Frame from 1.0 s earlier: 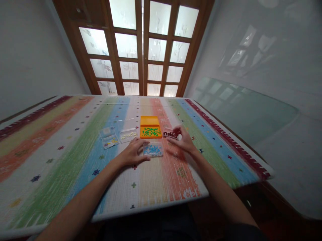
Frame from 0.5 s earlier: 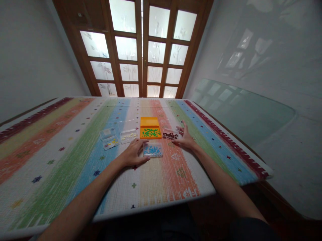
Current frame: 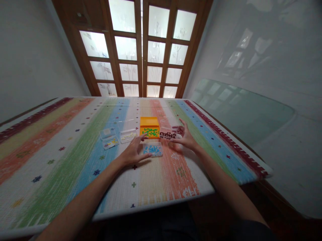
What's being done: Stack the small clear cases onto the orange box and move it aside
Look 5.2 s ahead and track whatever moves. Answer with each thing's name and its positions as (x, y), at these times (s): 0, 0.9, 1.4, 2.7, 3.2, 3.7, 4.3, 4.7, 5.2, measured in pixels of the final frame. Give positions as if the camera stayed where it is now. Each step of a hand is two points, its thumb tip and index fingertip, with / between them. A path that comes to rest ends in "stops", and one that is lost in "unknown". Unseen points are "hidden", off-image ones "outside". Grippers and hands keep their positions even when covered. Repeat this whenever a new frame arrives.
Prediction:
clear case with dark beads: (168, 135) (153, 142) (152, 143) (154, 145) (153, 146) stops
clear case with cream beads: (129, 137) (129, 137) (129, 137) (129, 137) (129, 137) (130, 136) (129, 133) (138, 131) (153, 136)
left hand: (149, 154)/(148, 135) (150, 150)/(145, 137) (150, 150)/(144, 143) (149, 151)/(151, 138) (147, 153)/(151, 138) (132, 140)/(133, 135) (129, 138)/(131, 139) (137, 136)/(141, 135) (150, 145)/(156, 140)
right hand: (170, 141)/(179, 118) (158, 151)/(158, 137) (157, 151)/(154, 142) (157, 153)/(153, 139) (158, 155)/(153, 140) (158, 157)/(154, 138) (158, 158)/(154, 137) (156, 152)/(158, 127) (158, 148)/(163, 121)

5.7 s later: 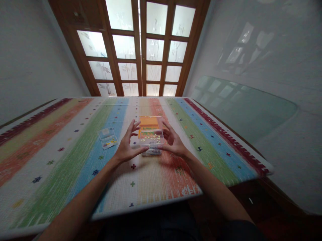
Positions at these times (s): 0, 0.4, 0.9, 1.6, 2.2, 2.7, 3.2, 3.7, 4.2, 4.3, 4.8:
clear case with cream beads: (150, 137) (151, 137) (149, 140) (149, 141) (151, 142) (151, 145) stops
smaller clear case with yellow and white pieces: (108, 141) (108, 141) (108, 141) (108, 141) (108, 141) (108, 141) (106, 138) (128, 134) (150, 139) stops
left hand: (148, 147)/(134, 120) (147, 146)/(144, 131) (148, 146)/(146, 138) (148, 146)/(146, 138) (147, 150)/(147, 136) (119, 143)/(109, 121) (111, 143)/(106, 132) (133, 137)/(130, 129) (151, 145)/(152, 138) (150, 145)/(152, 138) (148, 144)/(150, 136)
right hand: (158, 148)/(162, 121) (159, 146)/(161, 131) (154, 148)/(150, 138) (154, 148)/(151, 138) (156, 149)/(154, 134) (155, 154)/(155, 133) (155, 155)/(154, 132) (154, 148)/(156, 127) (155, 145)/(150, 136) stops

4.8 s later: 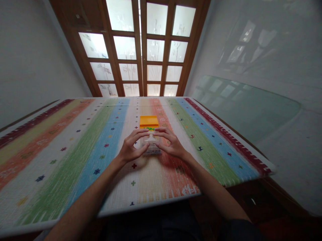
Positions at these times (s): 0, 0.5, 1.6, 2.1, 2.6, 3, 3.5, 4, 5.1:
left hand: (148, 143)/(151, 136) (147, 143)/(147, 130) (140, 130)/(139, 120) (145, 130)/(139, 116) (145, 132)/(137, 116) (144, 131)/(137, 117) (144, 136)/(143, 127) (142, 137)/(143, 130) (143, 136)/(140, 126)
right hand: (157, 143)/(153, 136) (158, 140)/(156, 130) (157, 125)/(154, 120) (158, 118)/(158, 115) (155, 115)/(155, 115) (158, 117)/(156, 116) (153, 127)/(153, 122) unknown

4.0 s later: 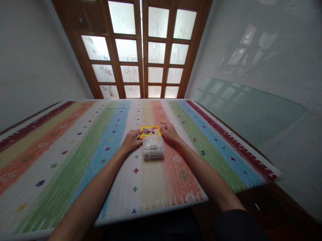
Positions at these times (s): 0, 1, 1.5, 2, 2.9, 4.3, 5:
clear case with blue beads: (154, 158) (153, 156) (144, 140) (147, 140) (148, 133) (151, 133) (151, 133)
clear case with dark beads: (154, 154) (153, 152) (143, 137) (147, 136) (148, 129) (151, 130) (151, 129)
clear case with cream beads: (153, 149) (153, 147) (143, 132) (147, 132) (148, 125) stops
smaller clear case with yellow and white pieces: (153, 142) (152, 140) (140, 125) (144, 125) (148, 120) stops
left hand: (144, 140)/(145, 133) (144, 139)/(142, 129) (146, 142)/(139, 122) (150, 145)/(140, 119) (150, 136)/(142, 118) (150, 131)/(145, 122) (150, 135)/(146, 121)

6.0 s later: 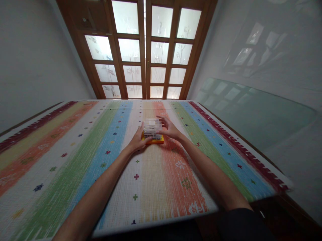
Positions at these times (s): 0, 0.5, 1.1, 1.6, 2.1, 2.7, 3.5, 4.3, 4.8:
clear case with blue beads: (153, 137) (153, 137) (153, 137) (152, 137) (153, 138) (177, 132) (187, 131) stops
clear case with dark beads: (153, 133) (153, 133) (153, 133) (153, 134) (153, 134) (178, 128) (189, 127) stops
clear case with cream beads: (152, 129) (152, 129) (152, 129) (153, 129) (154, 129) (180, 124) (190, 123) stops
smaller clear case with yellow and white pieces: (152, 123) (152, 123) (152, 123) (152, 123) (153, 123) (181, 119) (191, 118) stops
orange box with hinged lid: (154, 141) (154, 141) (154, 141) (152, 141) (153, 141) (176, 135) (186, 134) stops
left hand: (151, 138)/(146, 122) (151, 138)/(145, 121) (151, 138)/(144, 121) (147, 144)/(142, 123) (145, 144)/(143, 124) (149, 144)/(149, 138) (147, 147)/(147, 137) (148, 154)/(150, 142) (148, 154)/(150, 142)
right hand: (156, 133)/(155, 117) (156, 133)/(155, 117) (156, 126)/(156, 114) (159, 146)/(163, 121) (160, 145)/(162, 124) (181, 140)/(187, 124) (190, 132)/(198, 119) (156, 154)/(155, 141) unknown

